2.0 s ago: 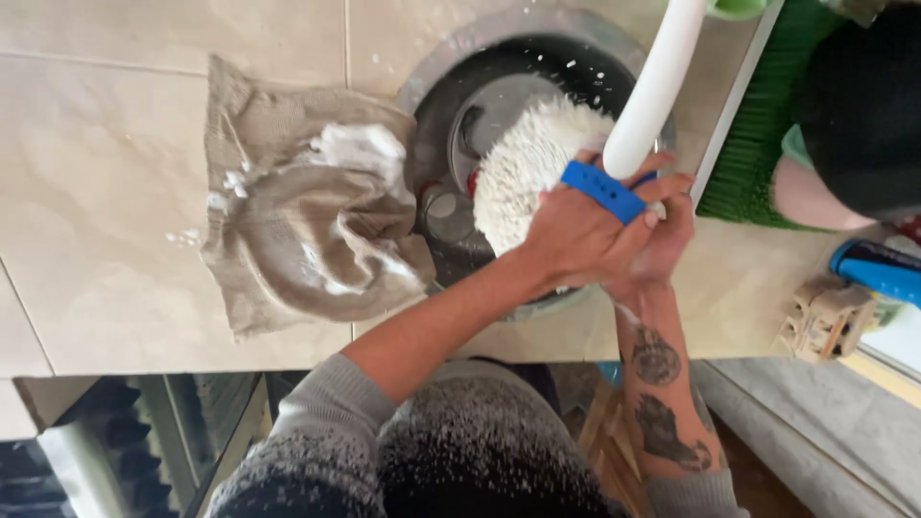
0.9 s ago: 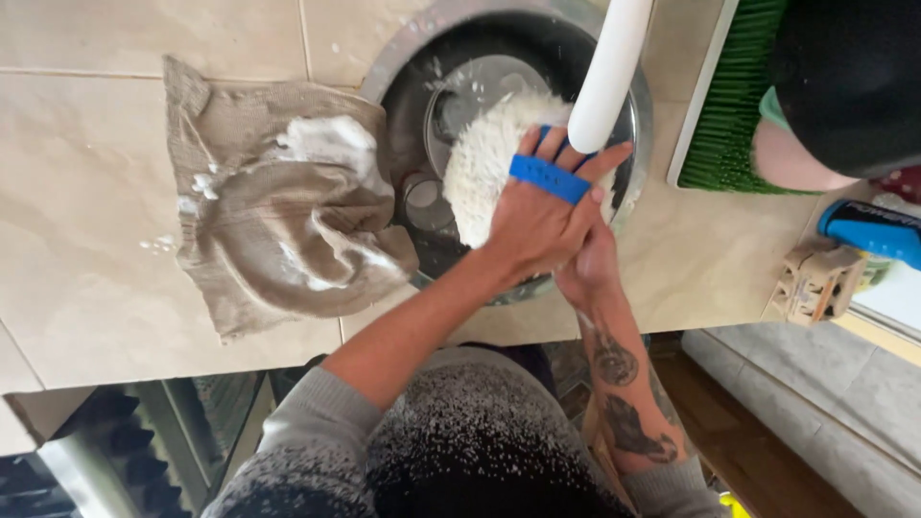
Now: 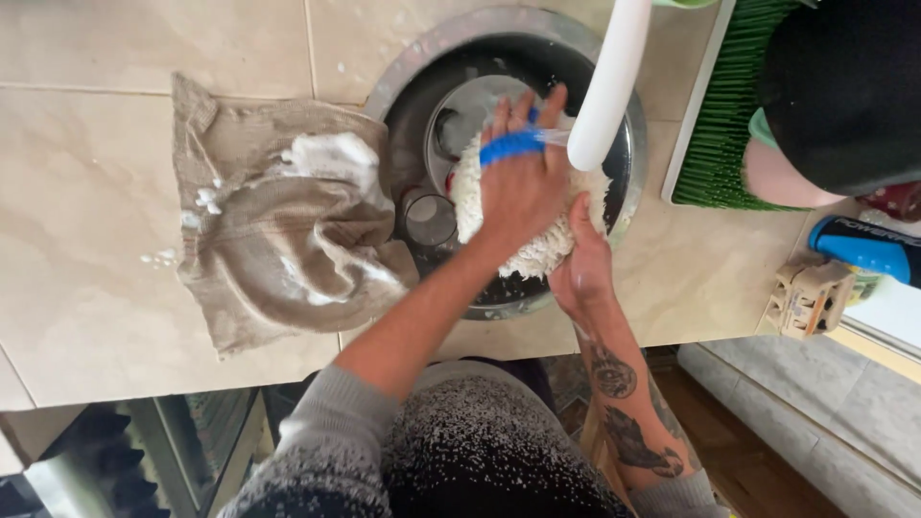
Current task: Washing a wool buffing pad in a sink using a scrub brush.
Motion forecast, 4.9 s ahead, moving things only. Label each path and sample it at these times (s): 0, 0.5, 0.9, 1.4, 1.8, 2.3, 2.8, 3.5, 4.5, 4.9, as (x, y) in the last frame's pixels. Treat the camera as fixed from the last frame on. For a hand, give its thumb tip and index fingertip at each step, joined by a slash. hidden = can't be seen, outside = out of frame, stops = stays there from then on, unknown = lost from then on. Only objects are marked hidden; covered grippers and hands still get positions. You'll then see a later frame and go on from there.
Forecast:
white wool buffing pad: (530, 193) (519, 184) (542, 189) (554, 170) (573, 163) (554, 158) (532, 180) (546, 179) (566, 164) (535, 213)
blue scrub brush with strap: (517, 141) (533, 171) (513, 113) (535, 188) (513, 160) (491, 158) (507, 152) (507, 99) (488, 149) (523, 112)
left hand: (577, 157)/(569, 90) (582, 183)/(591, 135) (569, 142)/(552, 88) (568, 176)/(562, 131) (555, 151)/(542, 96) (540, 159)/(528, 105) (547, 142)/(538, 90) (557, 104)/(555, 77) (518, 115)/(499, 74) (556, 110)/(543, 115)
right hand: (590, 196)/(556, 172) (594, 188)/(558, 163) (597, 200)/(570, 175) (607, 198)/(578, 163) (621, 194)/(591, 158) (612, 180)/(576, 145) (585, 194)/(559, 164) (597, 200)/(577, 166) (620, 197)/(588, 157) (639, 172)/(565, 159)

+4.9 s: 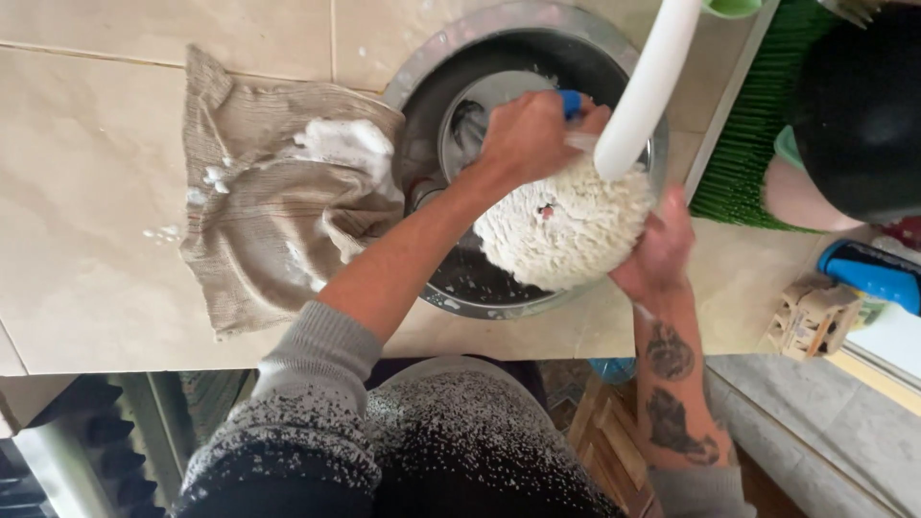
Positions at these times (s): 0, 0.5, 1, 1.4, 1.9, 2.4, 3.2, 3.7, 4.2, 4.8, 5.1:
white wool buffing pad: (564, 210) (570, 176) (558, 166) (555, 176) (556, 195) (545, 199) (570, 178) (575, 171) (601, 169) (604, 183) (572, 215)
blue scrub brush with strap: (564, 108) (542, 82) (572, 168) (559, 152) (526, 116) (564, 146) (584, 198) (562, 114) (576, 199) (544, 107) (583, 113)
left hand: (599, 108)/(583, 114) (600, 82)/(593, 94) (617, 172)/(625, 117) (582, 139)/(600, 99) (566, 127)/(576, 120) (593, 176)/(613, 162) (619, 200)/(623, 140) (606, 141)/(608, 92) (606, 204)/(608, 150) (570, 105)/(573, 100) (615, 120)/(584, 137)
right hand: (676, 179)/(601, 159) (611, 171)/(582, 153) (619, 189)/(600, 154) (596, 203)/(586, 178) (576, 209)/(583, 181) (592, 201)/(579, 182) (629, 198)/(624, 153) (625, 200)/(609, 166) (655, 194)/(623, 161) (672, 210)/(640, 167) (661, 180)/(601, 172)

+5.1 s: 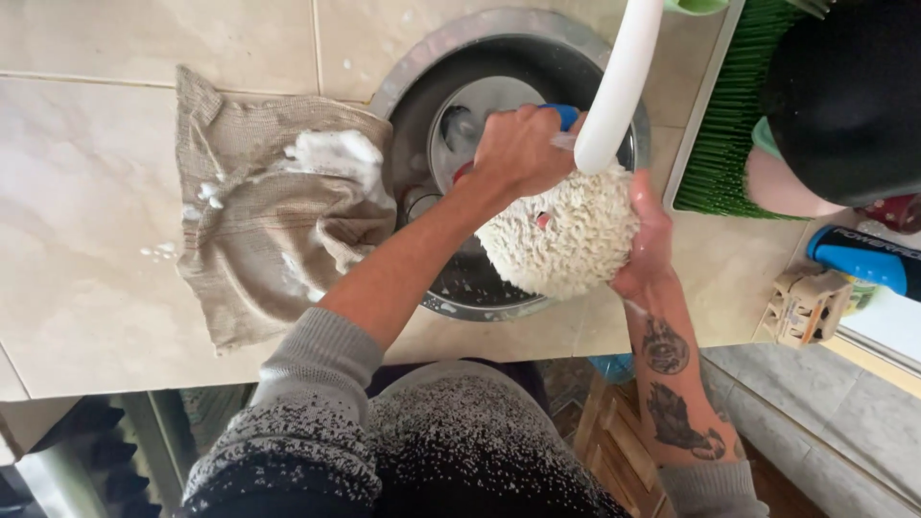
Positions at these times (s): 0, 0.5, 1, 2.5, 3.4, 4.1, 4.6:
white wool buffing pad: (555, 219) (529, 179) (544, 189) (542, 185) (535, 151) (525, 191) (523, 174)
blue scrub brush with strap: (558, 119) (577, 201) (507, 125) (528, 153) (532, 129) (526, 193) (334, 226)
left hand: (589, 124)/(561, 142) (612, 220)/(635, 178) (566, 157)/(560, 107) (580, 173)/(573, 125) (564, 181)/(555, 117) (456, 144)/(481, 142) (331, 185)/(310, 209)
right hand: (638, 179)/(581, 175) (603, 204)/(593, 171) (604, 209)/(573, 178) (615, 191)/(575, 161) (593, 201)/(563, 187) (587, 165)/(603, 148) (561, 169)/(577, 151)

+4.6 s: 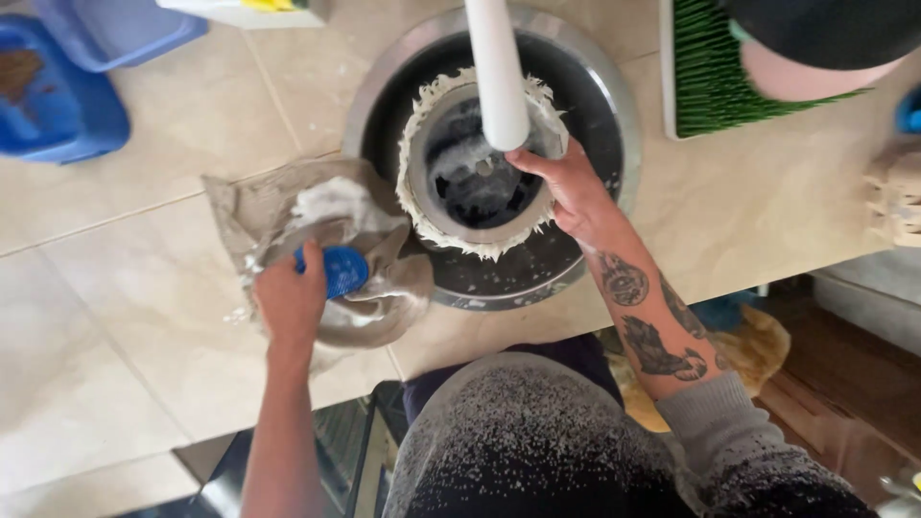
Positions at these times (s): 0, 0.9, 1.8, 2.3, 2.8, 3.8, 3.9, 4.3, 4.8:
white wool buffing pad: (482, 164) (504, 148) (480, 148) (479, 152) (483, 148) (517, 102) (522, 115) (526, 132) (531, 154)
blue scrub brush with strap: (334, 270) (300, 289) stops
left hand: (316, 239)/(312, 263) (459, 126)/(454, 114) (452, 160)/(431, 113) (411, 156)/(402, 131) (428, 176)/(413, 148) (456, 134)/(448, 112) (474, 150)/(461, 130) (498, 178)/(471, 150) (486, 248)/(502, 163)
right hand: (512, 148)/(533, 119) (543, 123)/(550, 100) (481, 143)/(500, 114) (444, 210)/(416, 149) (433, 213)/(446, 151) (599, 106)/(595, 96) (607, 125)/(597, 111) (597, 116)/(578, 106) (585, 129)/(556, 109)

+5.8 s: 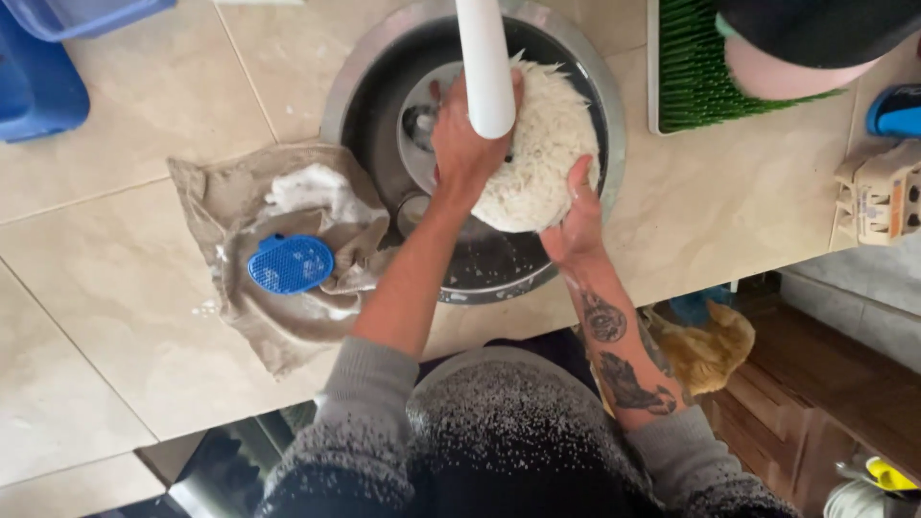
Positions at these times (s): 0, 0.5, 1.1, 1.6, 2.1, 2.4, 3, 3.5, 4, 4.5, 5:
white wool buffing pad: (521, 147) (531, 138) (513, 166) (501, 164) (503, 177) (494, 175) (502, 177) (486, 187) (458, 185) (460, 176) (466, 180)
blue scrub brush with strap: (291, 263) (291, 263) (291, 263) (291, 263) (291, 263) (291, 263) (291, 263) (291, 263) (316, 274) (293, 270) (441, 132)
left hand: (518, 80)/(494, 73) (451, 119)/(468, 113) (489, 120)/(485, 67) (475, 102)/(466, 104) (486, 90)/(493, 125) (444, 132)/(443, 111) (474, 84)/(483, 123) (415, 268)/(420, 234) (341, 297)/(299, 254) (313, 275)/(285, 270) (451, 148)/(423, 108)
right hand: (587, 155)/(544, 130) (597, 161)/(569, 119) (509, 184)/(510, 162) (506, 190)/(520, 160) (527, 186)/(517, 166) (500, 177)/(502, 147) (516, 203)/(509, 157) (549, 133)/(485, 127) (515, 155)/(454, 137) (520, 140)/(458, 124) (530, 153)/(465, 150)

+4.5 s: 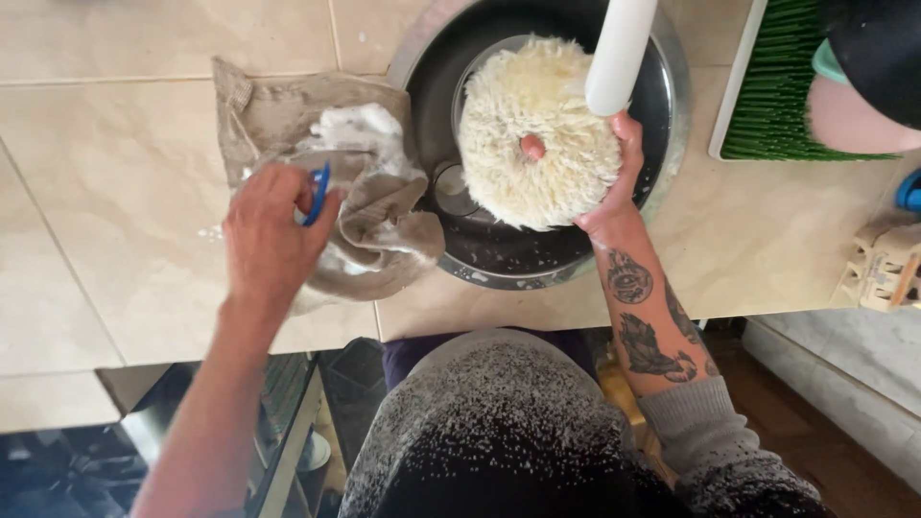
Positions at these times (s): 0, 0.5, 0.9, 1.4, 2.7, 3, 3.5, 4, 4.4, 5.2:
white wool buffing pad: (538, 137) (539, 143) (540, 133) (539, 145) (580, 142) (580, 144) (558, 148) (595, 133) (605, 115) (575, 110)
blue scrub brush with strap: (312, 194) (523, 85) (519, 71) (543, 96) (613, 114) (597, 114) (592, 153) (531, 141) (546, 154) (514, 130)
left hand: (339, 205)/(309, 191) (534, 105)/(520, 50) (523, 33)/(494, 61) (590, 81)/(570, 76) (640, 104)/(616, 90) (629, 105)/(605, 65) (606, 64)/(577, 78) (540, 114)/(526, 129) (573, 144)/(561, 146) (534, 99)/(519, 105)
right hand: (623, 112)/(550, 80) (619, 131)/(546, 111) (569, 148)/(541, 113) (620, 136)/(577, 112) (642, 138)/(599, 106) (649, 126)/(602, 95) (631, 122)/(613, 108) (677, 105)/(620, 89) (701, 112)/(650, 69) (654, 113)/(594, 75)

